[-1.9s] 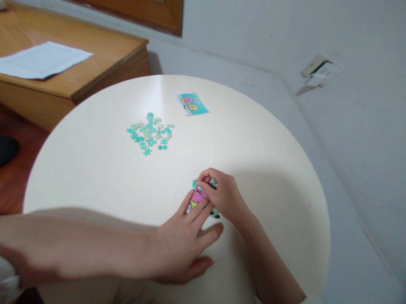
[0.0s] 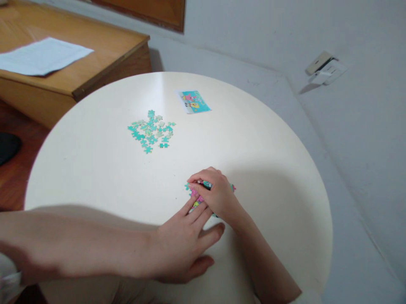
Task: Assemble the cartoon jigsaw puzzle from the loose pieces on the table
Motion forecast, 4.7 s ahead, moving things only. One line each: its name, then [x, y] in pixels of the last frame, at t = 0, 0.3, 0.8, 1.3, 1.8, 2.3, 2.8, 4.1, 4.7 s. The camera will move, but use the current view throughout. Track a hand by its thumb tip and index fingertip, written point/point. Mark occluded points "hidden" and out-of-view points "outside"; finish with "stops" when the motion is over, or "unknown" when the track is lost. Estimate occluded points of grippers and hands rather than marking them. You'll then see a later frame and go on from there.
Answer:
teal puzzle piece with pink tip: [233, 187] [233, 187] [233, 187] [233, 187] [232, 187] [233, 185] [201, 176] [195, 181] [197, 180]
right hand: [190, 183]/[187, 186] [192, 182]/[187, 181] [198, 176]/[196, 175] [228, 169]/[226, 170] [232, 189]/[232, 184] [232, 186]/[236, 187] [206, 176]/[201, 175] [201, 178]/[198, 179] [213, 169]/[210, 170]

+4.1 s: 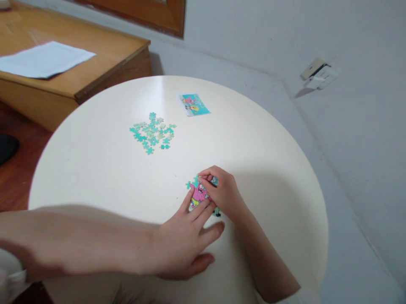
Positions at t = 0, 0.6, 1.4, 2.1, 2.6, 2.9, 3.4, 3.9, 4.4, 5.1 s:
partly assembled cartoon puzzle: [207, 193] [207, 193] [207, 193] [207, 193] [203, 193] [204, 192] [234, 179] [238, 180] [238, 180] [243, 182]
pile of loose teal puzzle pieces: [153, 133] [153, 133] [153, 133] [153, 133] [157, 135] [157, 134] [169, 159] [170, 160] [171, 167] [198, 201]
left hand: [216, 259]/[223, 226] [215, 259]/[223, 226] [214, 260]/[223, 226] [218, 239]/[225, 217] [172, 129]/[164, 114] [173, 133]/[174, 122] [186, 160]/[188, 144] [167, 112]/[163, 105] [181, 154]/[186, 141] [209, 209]/[220, 187]
right hand: [202, 178]/[198, 179] [213, 169]/[211, 170] [232, 165]/[227, 164] [229, 167]/[223, 166] [200, 191]/[198, 171] [191, 202]/[192, 179] [221, 184]/[224, 167] [239, 181]/[239, 168] [243, 181]/[240, 168] [256, 181]/[247, 168]

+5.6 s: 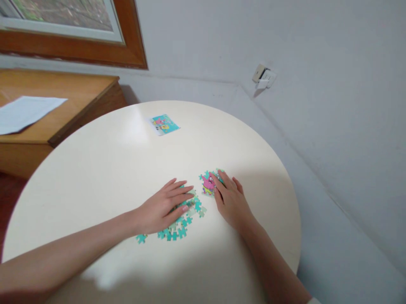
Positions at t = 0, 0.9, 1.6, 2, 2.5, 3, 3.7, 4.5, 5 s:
pale green puzzle piece: hidden hidden hidden hidden [194, 197] [194, 196] [231, 178] [226, 180] [227, 182]
left hand: [187, 207]/[195, 198] [189, 219]/[196, 206] [189, 217]/[197, 203] [189, 219]/[197, 204] [189, 219]/[198, 204] [188, 215]/[199, 205] [189, 222]/[201, 204] stops
right hand: [216, 187]/[210, 175] [216, 187]/[210, 176] [216, 188]/[207, 176] [204, 193]/[198, 189] [200, 196]/[193, 194] [198, 195]/[193, 194] [231, 179]/[229, 176] [227, 180]/[226, 176] [230, 181]/[226, 176]

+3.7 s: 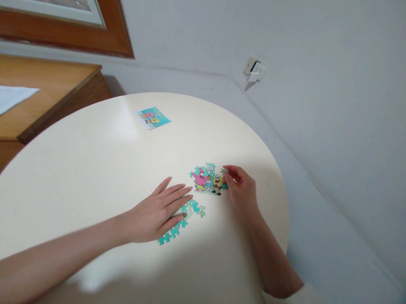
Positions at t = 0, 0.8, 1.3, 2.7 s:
pale green puzzle piece: [225, 171] [220, 173] [220, 175] [221, 184]
right hand: [225, 172]/[222, 169] [220, 173]/[219, 170] [223, 174]/[219, 170] [220, 185]/[225, 187]

